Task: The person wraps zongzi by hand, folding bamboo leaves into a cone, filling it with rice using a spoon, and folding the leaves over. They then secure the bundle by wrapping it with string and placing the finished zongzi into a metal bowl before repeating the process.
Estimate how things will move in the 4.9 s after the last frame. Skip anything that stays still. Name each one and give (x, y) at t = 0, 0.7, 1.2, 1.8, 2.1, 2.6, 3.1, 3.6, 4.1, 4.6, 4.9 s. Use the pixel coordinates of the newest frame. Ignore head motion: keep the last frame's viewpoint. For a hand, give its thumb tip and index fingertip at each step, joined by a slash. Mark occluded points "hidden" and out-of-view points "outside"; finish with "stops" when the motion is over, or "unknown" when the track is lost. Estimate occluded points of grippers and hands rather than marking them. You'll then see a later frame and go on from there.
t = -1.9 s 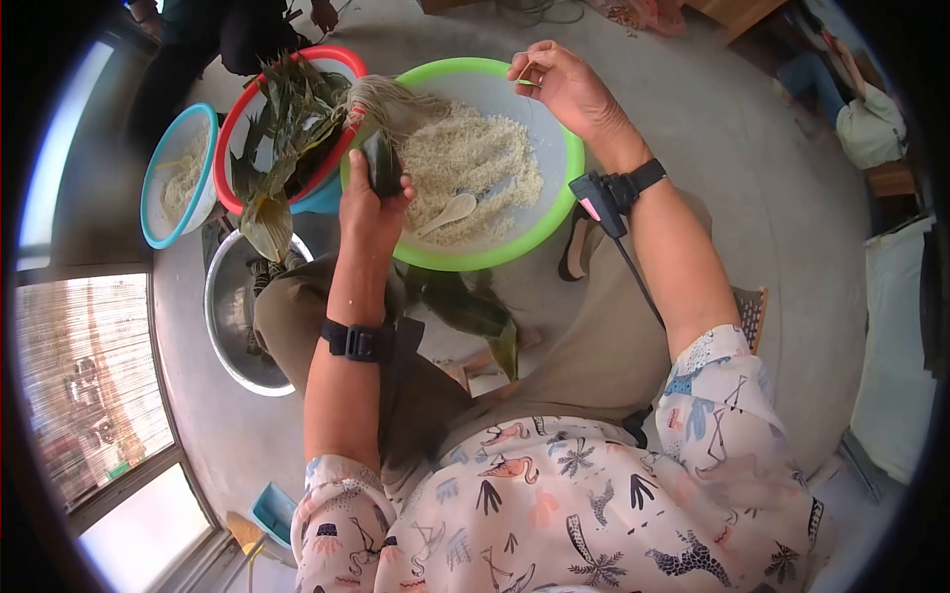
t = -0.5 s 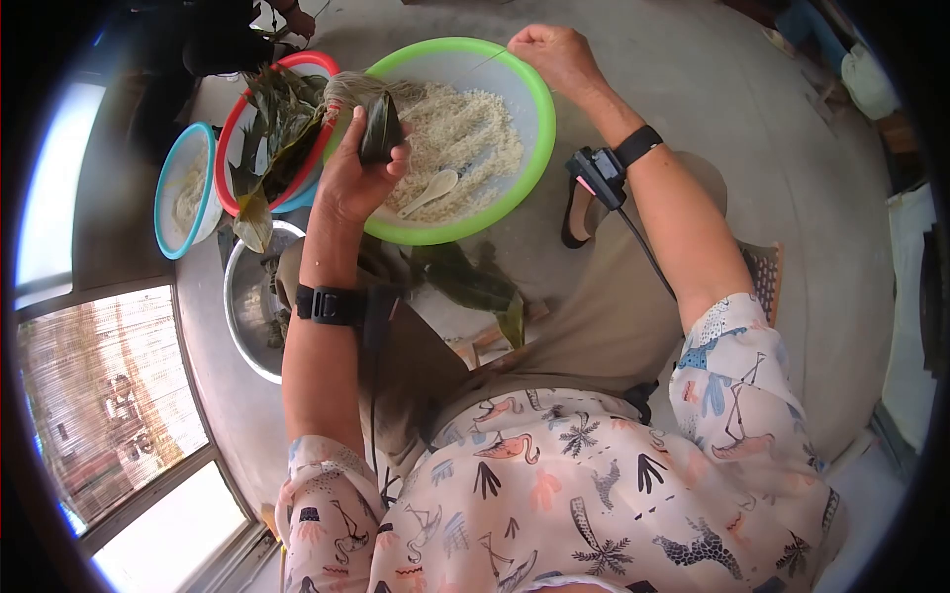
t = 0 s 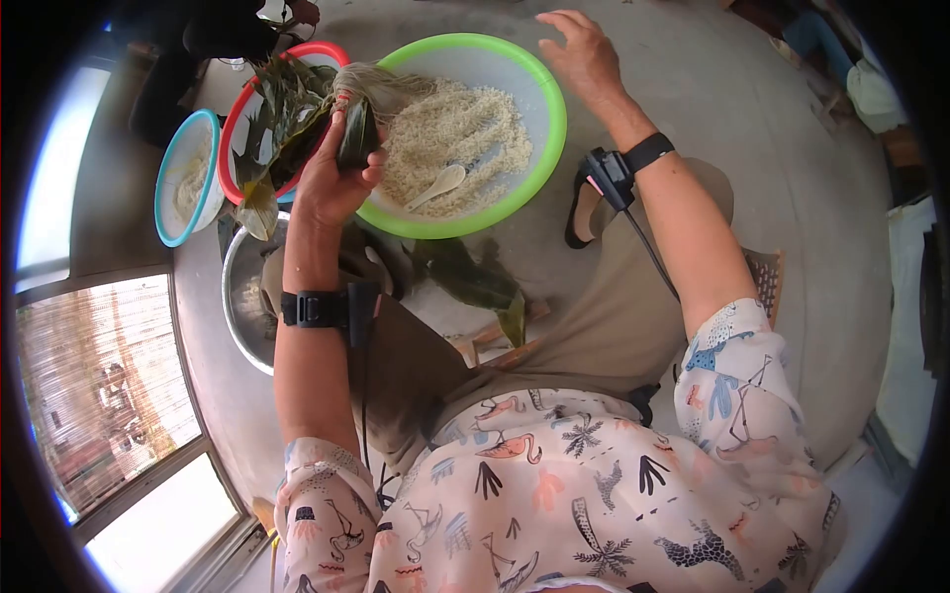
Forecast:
leaf-wrapped zongzi: (356, 135) (361, 140) (353, 144) (364, 146) (367, 153) (428, 179) (387, 145) (390, 133) (397, 123) (425, 163) (420, 127)
piece of string: (499, 62) (499, 68) (527, 57) (394, 142) (406, 139) (427, 169) (392, 137) (385, 127) (402, 111) (425, 156) (421, 126)
left hand: (334, 115)/(369, 118) (340, 121)/(374, 125) (331, 126)/(364, 128) (339, 126)/(374, 130) (338, 128)/(373, 143) (414, 156)/(413, 172) (354, 135)/(380, 134) (352, 128)/(375, 141) (377, 132)/(381, 125) (424, 175)/(418, 152) (393, 148)/(395, 126)
right hand: (545, 43)/(541, 21) (507, 58)/(512, 59) (552, 33)/(555, 41) (407, 145)/(400, 143) (422, 142)/(424, 140) (427, 132)/(431, 128) (408, 132)/(412, 139) (393, 138)/(409, 149) (412, 129)/(422, 139) (426, 133)/(432, 130) (418, 116)/(412, 119)

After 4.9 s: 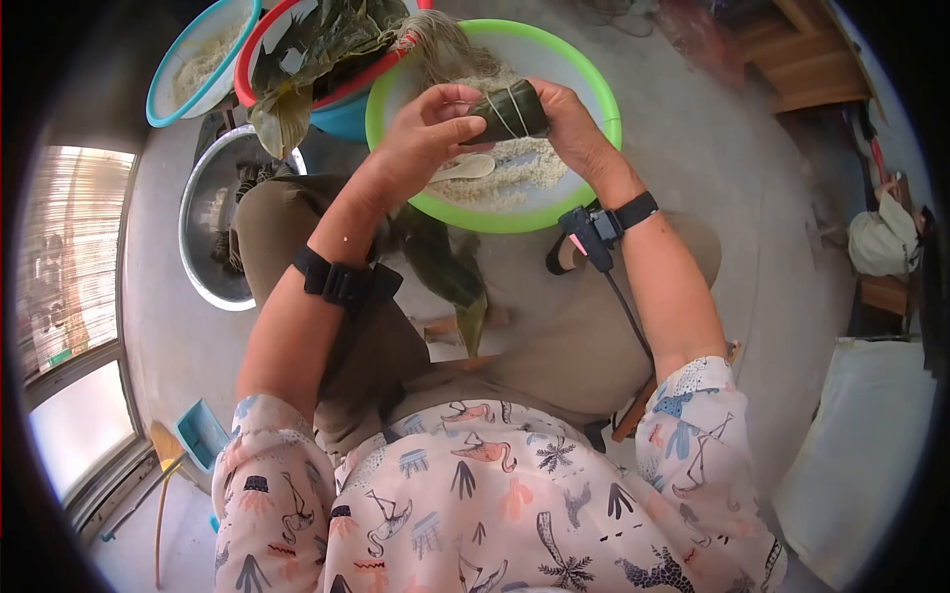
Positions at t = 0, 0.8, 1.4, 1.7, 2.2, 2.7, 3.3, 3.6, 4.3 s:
leaf-wrapped zongzi: (508, 113) (471, 74) (493, 142) (526, 120) (467, 95) (505, 166) (471, 105) (471, 135) (470, 182)
piece of string: (509, 113) (474, 69) (496, 141) (525, 120) (472, 96) (508, 162) (474, 105) (480, 135) (463, 168)
left hand: (479, 121)/(482, 99) (448, 90)/(445, 81) (474, 153)/(479, 122) (493, 148)/(493, 121) (437, 100)/(435, 100) (484, 174)/(490, 147) (446, 114)/(446, 101) (461, 151)/(467, 121) (482, 187)/(457, 154)
right hand: (509, 101)/(501, 100) (487, 105)/(484, 116) (503, 119)/(510, 117) (509, 107)/(509, 114) (490, 136)/(497, 139) (522, 116)/(525, 113) (495, 141)/(496, 149) (497, 136)/(496, 147) (467, 156)/(462, 162)

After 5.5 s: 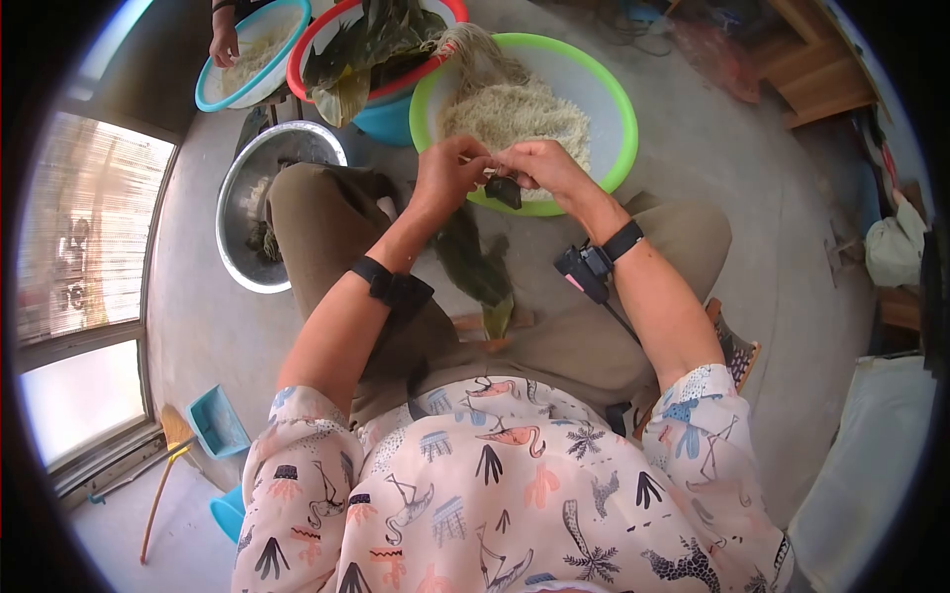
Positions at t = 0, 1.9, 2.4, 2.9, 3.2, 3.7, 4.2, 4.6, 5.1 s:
left hand: (490, 161)/(487, 158) (495, 167)/(489, 167) (487, 169)/(478, 175) (477, 185)/(472, 188) (480, 184)/(473, 188) (491, 176)/(485, 175) (505, 156)/(511, 144) (499, 144)/(501, 124) (481, 181)/(478, 175)
right hand: (501, 156)/(496, 167) (506, 156)/(505, 158) (506, 156)/(508, 161) (515, 161)/(518, 164) (513, 157)/(514, 162) (503, 164)/(509, 159) (499, 166)/(495, 165) (494, 165)/(489, 172) (497, 168)/(495, 174)

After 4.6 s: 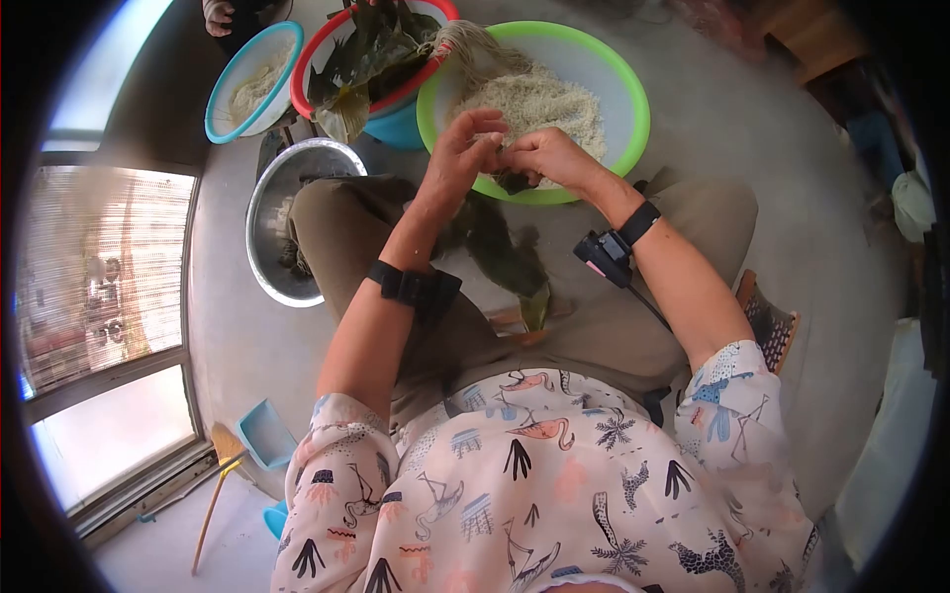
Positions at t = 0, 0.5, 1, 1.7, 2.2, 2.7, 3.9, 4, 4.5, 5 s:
leaf-wrapped zongzi: (514, 178) (511, 173) (500, 197) (498, 190) (499, 184) (502, 175) (412, 107) (316, 116) hidden hidden
piece of string: (503, 168) (501, 170) (492, 185) (494, 179) (488, 172) (504, 168) (409, 111) (316, 118) hidden hidden
bamboo leaves: (343, 110) (343, 110) (343, 110) (343, 110) (343, 110) (343, 110) (343, 110) (343, 110) (343, 110) (358, 67)
left hand: (502, 139)/(502, 119) (492, 177)/(488, 171) (490, 170)/(490, 156) (488, 168)/(485, 154) (472, 167)/(466, 164) (501, 180)/(496, 152) (406, 123)/(427, 113) (307, 137)/(344, 110) (383, 92)/(447, 81) (382, 98)/(362, 71)
right hand: (503, 159)/(500, 167) (505, 162)/(505, 168) (497, 177)/(502, 169) (497, 163)/(498, 156) (507, 171)/(512, 166) (526, 150)/(525, 153) (518, 97)/(502, 95) (519, 97)/(506, 95) (448, 190)/(422, 122) (516, 149)/(505, 114)

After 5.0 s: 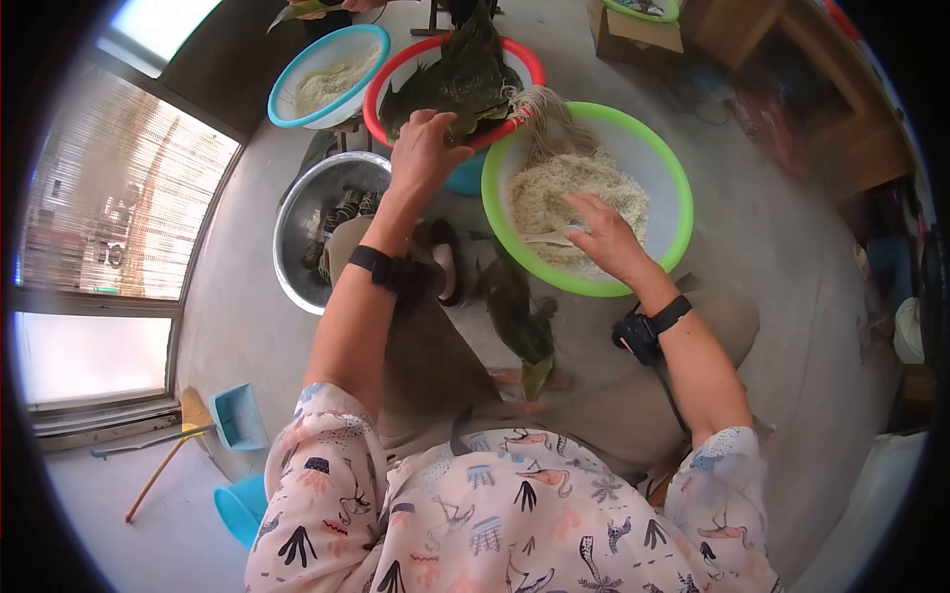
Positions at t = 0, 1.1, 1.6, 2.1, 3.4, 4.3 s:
bamboo leaves: (453, 110) (491, 167) (511, 174) (531, 191) (494, 149) (437, 222)
left hand: (468, 148)/(456, 116) (465, 139)/(468, 132) (474, 119)/(481, 118) (517, 170)/(522, 158) (395, 125)/(414, 109) (413, 170)/(449, 168)
right hand: (573, 233)/(571, 198) (519, 113)/(476, 126) (539, 189)/(520, 171) (550, 174)/(537, 170) (594, 183)/(583, 169) (666, 168)/(647, 145)

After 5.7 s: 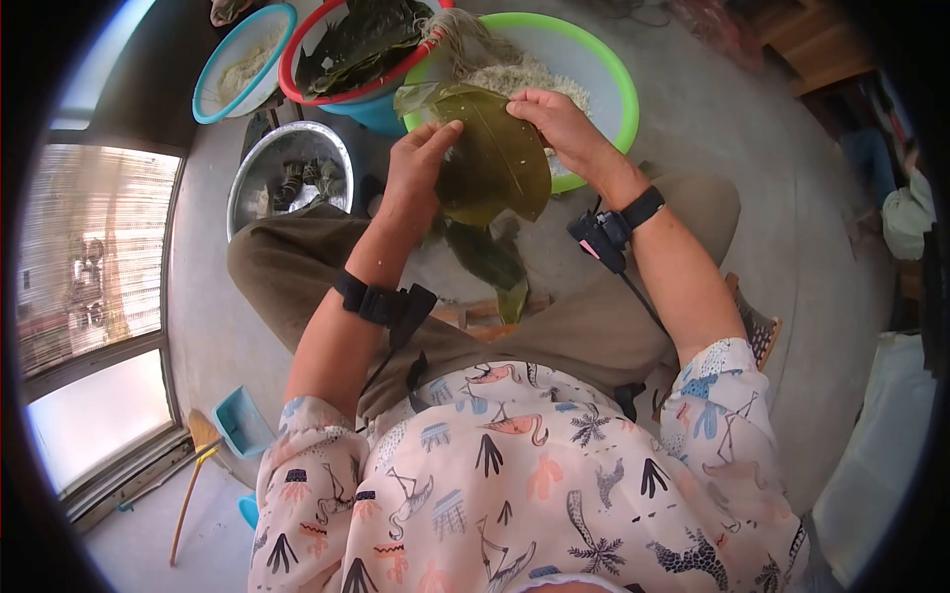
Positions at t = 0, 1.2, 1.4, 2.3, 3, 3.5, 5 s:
bamboo leaves: (485, 151) (485, 126) (479, 131) (466, 115) (498, 142) (500, 143) (484, 173)
left hand: (461, 131)/(465, 130) (452, 112)/(461, 102) (456, 113)/(463, 104) (408, 75)/(432, 68) (462, 115)/(469, 109) (466, 120)/(464, 117) (444, 132)/(443, 128)
right hand: (510, 108)/(506, 115) (504, 111)/(489, 98) (506, 104)/(491, 93) (512, 112)/(501, 102) (519, 105)/(503, 100) (518, 106)/(504, 97) (517, 174)/(515, 174)

